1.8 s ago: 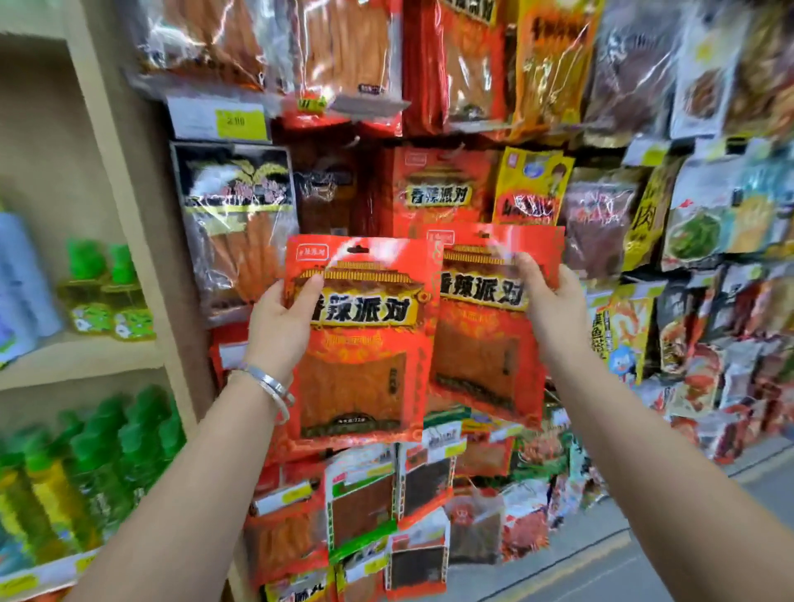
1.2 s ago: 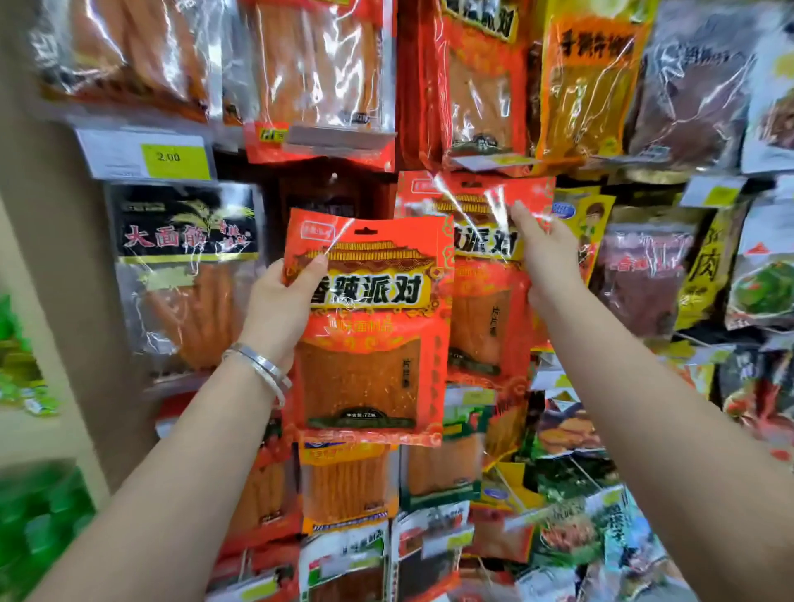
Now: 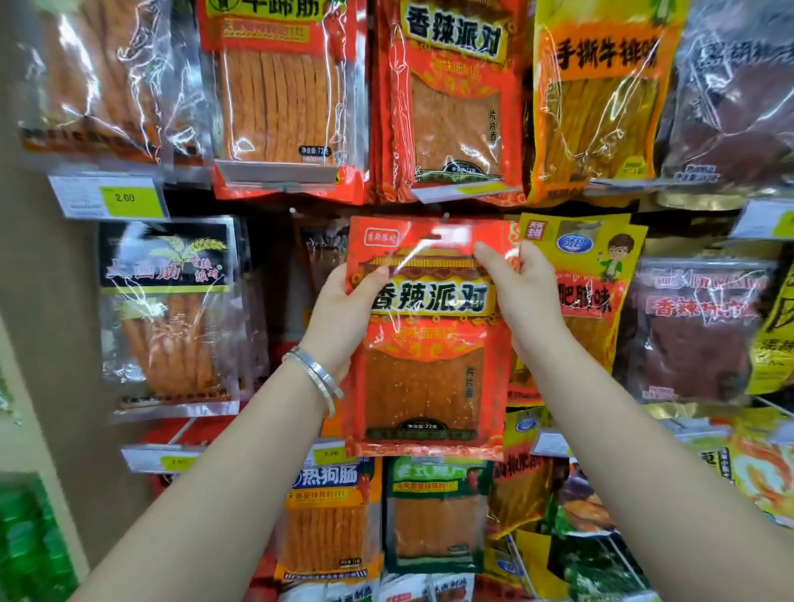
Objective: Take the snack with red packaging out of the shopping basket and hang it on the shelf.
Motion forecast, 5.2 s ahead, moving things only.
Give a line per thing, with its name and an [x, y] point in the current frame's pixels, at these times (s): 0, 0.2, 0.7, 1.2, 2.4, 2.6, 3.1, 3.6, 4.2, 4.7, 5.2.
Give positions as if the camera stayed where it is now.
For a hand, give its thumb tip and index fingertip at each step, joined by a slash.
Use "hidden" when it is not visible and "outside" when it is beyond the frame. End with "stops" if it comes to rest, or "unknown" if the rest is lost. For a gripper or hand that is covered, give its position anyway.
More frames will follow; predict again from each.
red spicy snack packet: [428, 338] [457, 316] [454, 320] [433, 308] [401, 348] stops
left hand: [384, 268]/[384, 259] [367, 246]/[360, 201] [414, 251]/[405, 194] [398, 356]/[389, 295] outside outside unknown
right hand: [475, 238]/[481, 243] [501, 215]/[501, 229] [485, 224]/[491, 231] [456, 355]/[457, 308] [315, 581]/[306, 566] outside outside outside outside outside outside

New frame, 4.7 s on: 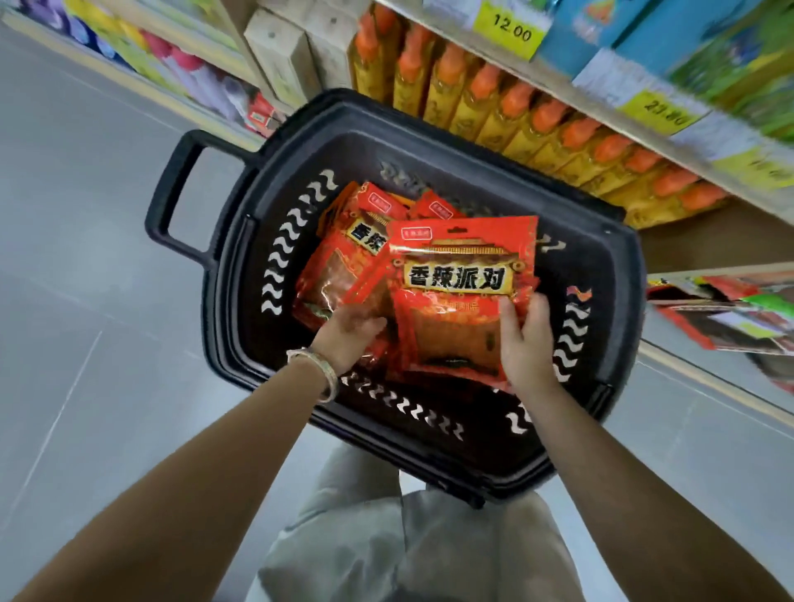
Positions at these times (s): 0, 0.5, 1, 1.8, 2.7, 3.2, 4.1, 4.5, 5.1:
red spicy snack packet: [459, 302] [361, 313] [359, 301] outside hidden hidden hidden hidden hidden
red spicy snack packet: hidden [467, 318] [466, 323] outside hidden hidden hidden hidden hidden
left hand: [384, 317]/[376, 310] [347, 286]/[344, 290] [352, 283]/[349, 279] outside unknown
right hand: [505, 294]/[506, 292] [484, 322]/[504, 334] [481, 317]/[493, 310] outside unknown

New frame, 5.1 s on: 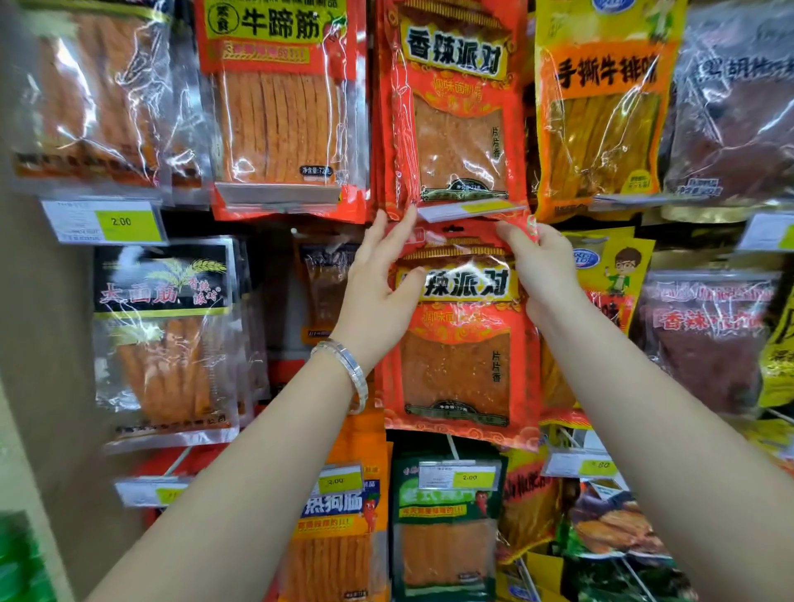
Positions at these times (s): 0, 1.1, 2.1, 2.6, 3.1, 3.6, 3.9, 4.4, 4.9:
red spicy snack packet: [459, 333] [428, 307] [401, 374] stops
left hand: [420, 264]/[416, 199] [406, 346]/[397, 299] outside unknown
right hand: [495, 219]/[491, 232] [445, 330]/[447, 293] outside outside outside outside outside outside outside

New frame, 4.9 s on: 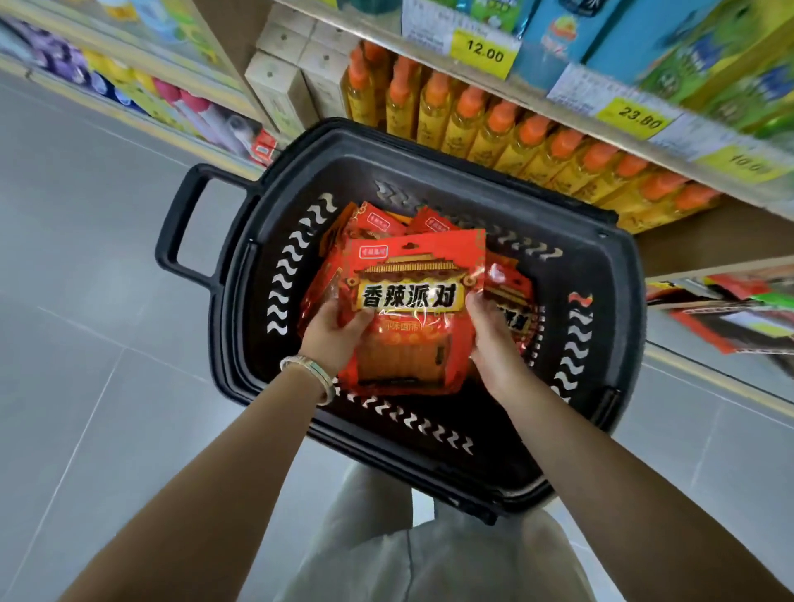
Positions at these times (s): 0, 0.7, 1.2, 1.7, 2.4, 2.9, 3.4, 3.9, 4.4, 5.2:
red spicy snack packet: [409, 310] [360, 299] [390, 296] [681, 312] outside hidden hidden hidden hidden hidden
red spicy snack packet: [511, 310] [467, 327] [517, 348] outside hidden hidden hidden hidden hidden hidden
left hand: [372, 304]/[363, 305] [331, 300]/[325, 307] [360, 319]/[363, 335] outside unknown
right hand: [460, 292]/[463, 292] [453, 323]/[488, 319] [528, 364]/[538, 376] outside unknown

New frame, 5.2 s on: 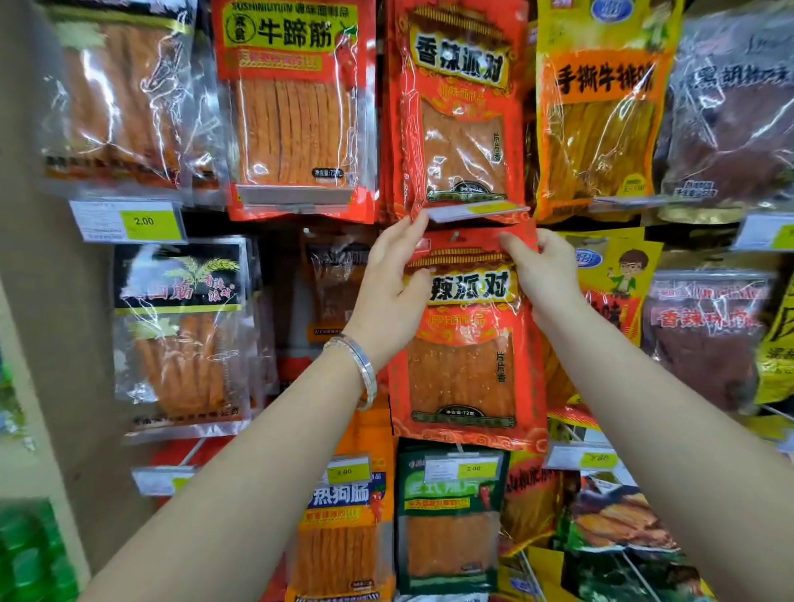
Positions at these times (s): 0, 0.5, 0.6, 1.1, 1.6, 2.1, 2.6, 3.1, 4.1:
red spicy snack packet: [469, 335] [444, 325] [448, 326] [431, 310] [420, 314] stops
left hand: [421, 267]/[424, 207] [405, 333]/[397, 290] [406, 336]/[399, 304] [402, 344]/[392, 301] [396, 347]/[398, 333] outside unknown
right hand: [500, 229]/[499, 248] [486, 326]/[490, 290] [475, 335]/[479, 301] [454, 336]/[451, 297] [432, 336]/[428, 321] outside outside outside outside

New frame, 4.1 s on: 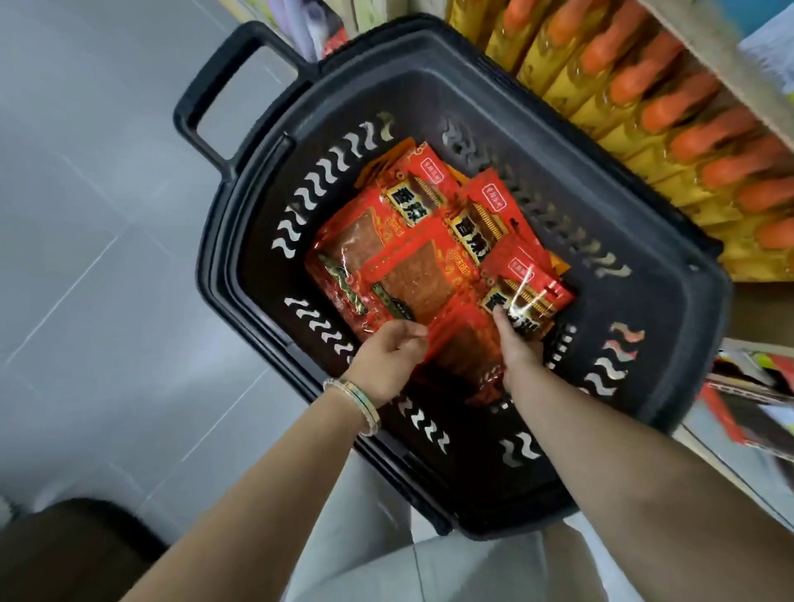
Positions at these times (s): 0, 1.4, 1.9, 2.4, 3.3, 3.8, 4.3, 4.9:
red spicy snack packet: [496, 320] [393, 253] [550, 285] hidden hidden hidden hidden hidden
red spicy snack packet: hidden [494, 319] [779, 458] hidden hidden hidden hidden hidden
left hand: [422, 336]/[429, 329] [380, 222]/[366, 237] [540, 289]/[491, 321] unknown
right hand: [495, 303]/[519, 332] [522, 334]/[530, 339] [759, 496]/[729, 518] unknown

